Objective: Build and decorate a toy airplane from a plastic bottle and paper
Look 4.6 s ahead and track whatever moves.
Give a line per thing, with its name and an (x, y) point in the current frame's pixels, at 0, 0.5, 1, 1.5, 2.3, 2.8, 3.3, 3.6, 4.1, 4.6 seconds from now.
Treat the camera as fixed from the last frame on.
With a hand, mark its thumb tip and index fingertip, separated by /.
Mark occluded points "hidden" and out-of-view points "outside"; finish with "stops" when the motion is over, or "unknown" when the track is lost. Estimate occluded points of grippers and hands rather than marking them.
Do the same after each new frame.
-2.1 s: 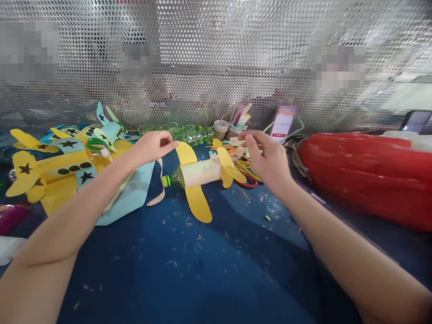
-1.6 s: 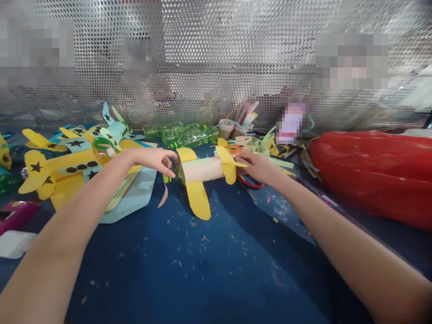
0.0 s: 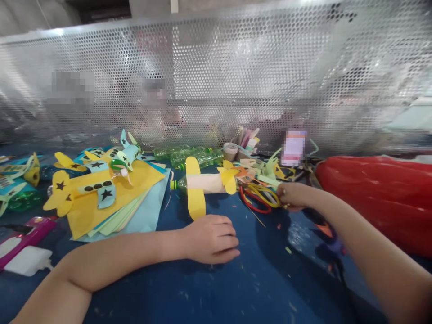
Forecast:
white marker pen: hidden hidden hidden hidden (286, 167) (248, 218) (245, 211) (239, 201) (246, 215) (246, 216)
left hand: (243, 256)/(236, 246) (241, 255)/(229, 246) (240, 255)/(229, 246) (240, 254)/(229, 246) (239, 250)/(233, 248) (233, 231)/(226, 226) (230, 223)/(225, 225) (222, 209)/(221, 214) (229, 216)/(225, 220) (227, 217)/(226, 223)
right hand: (285, 199)/(281, 202) (286, 207)/(284, 203) (276, 209)/(277, 203) (282, 204)/(274, 199) (299, 151)/(295, 158) (258, 201)/(255, 204) (235, 217)/(238, 214) (216, 199)/(224, 205) (225, 202)/(232, 212) (224, 203)/(232, 216)

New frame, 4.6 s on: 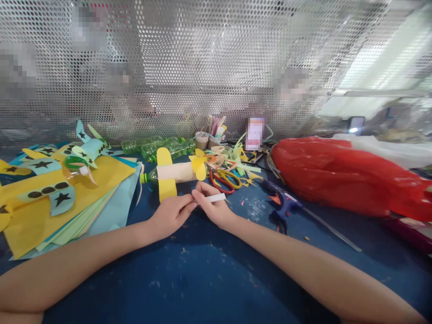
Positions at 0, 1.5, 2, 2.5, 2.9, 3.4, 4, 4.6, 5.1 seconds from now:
bottle airplane with plain yellow wings and cream body: (174, 173) (174, 173) (174, 173) (174, 173) (174, 173) (174, 173) (174, 173) (175, 174) (179, 183)
white marker pen: (212, 199) (211, 200) (211, 200) (207, 195) (205, 190) (209, 194) (215, 186) (212, 187) (200, 200)
left hand: (196, 202)/(196, 208) (197, 201)/(193, 211) (198, 202)/(194, 211) (194, 198)/(193, 206) (195, 199)/(197, 203) (196, 200)/(197, 206) (188, 187)/(190, 193) (156, 189)/(165, 189) (170, 211)/(171, 210)
right hand: (191, 190)/(200, 200) (246, 160)/(249, 156) (238, 156)/(240, 152) (241, 159)/(243, 157) (188, 198)/(192, 195) (193, 188)/(202, 195) (209, 175)/(215, 188) (205, 177)/(212, 188) (198, 192)/(195, 200)

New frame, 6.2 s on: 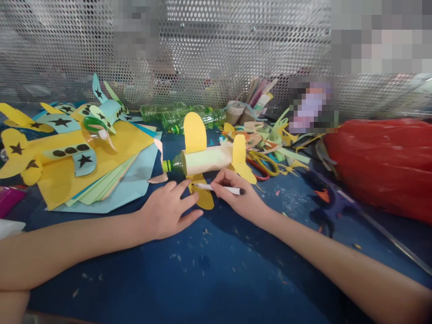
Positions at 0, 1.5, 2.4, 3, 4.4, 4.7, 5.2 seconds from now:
white marker pen: (219, 189) (221, 187) (229, 189) (220, 186) (224, 182) stops
right hand: (211, 184)/(217, 189) (212, 182)/(219, 187) (219, 185)/(226, 188) (212, 181)/(219, 186) (216, 176)/(224, 182) stops

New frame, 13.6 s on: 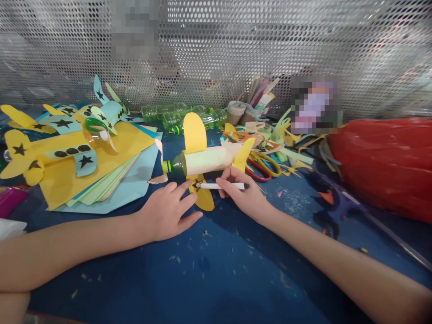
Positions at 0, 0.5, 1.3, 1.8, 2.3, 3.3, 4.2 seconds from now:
white marker pen: (223, 186) (225, 185) (226, 184) (225, 184) (225, 185) (231, 180) hidden
left hand: (200, 213)/(191, 200) (200, 213)/(192, 200) (200, 213)/(192, 200) (200, 213)/(192, 200) (200, 213)/(191, 200) (200, 211)/(191, 199) (302, 166)/(321, 168)
right hand: (213, 179)/(223, 185) (217, 176)/(227, 184) (218, 177)/(228, 184) (218, 177)/(228, 183) (218, 177)/(228, 185) (227, 166)/(230, 180) (222, 170)/(224, 182)

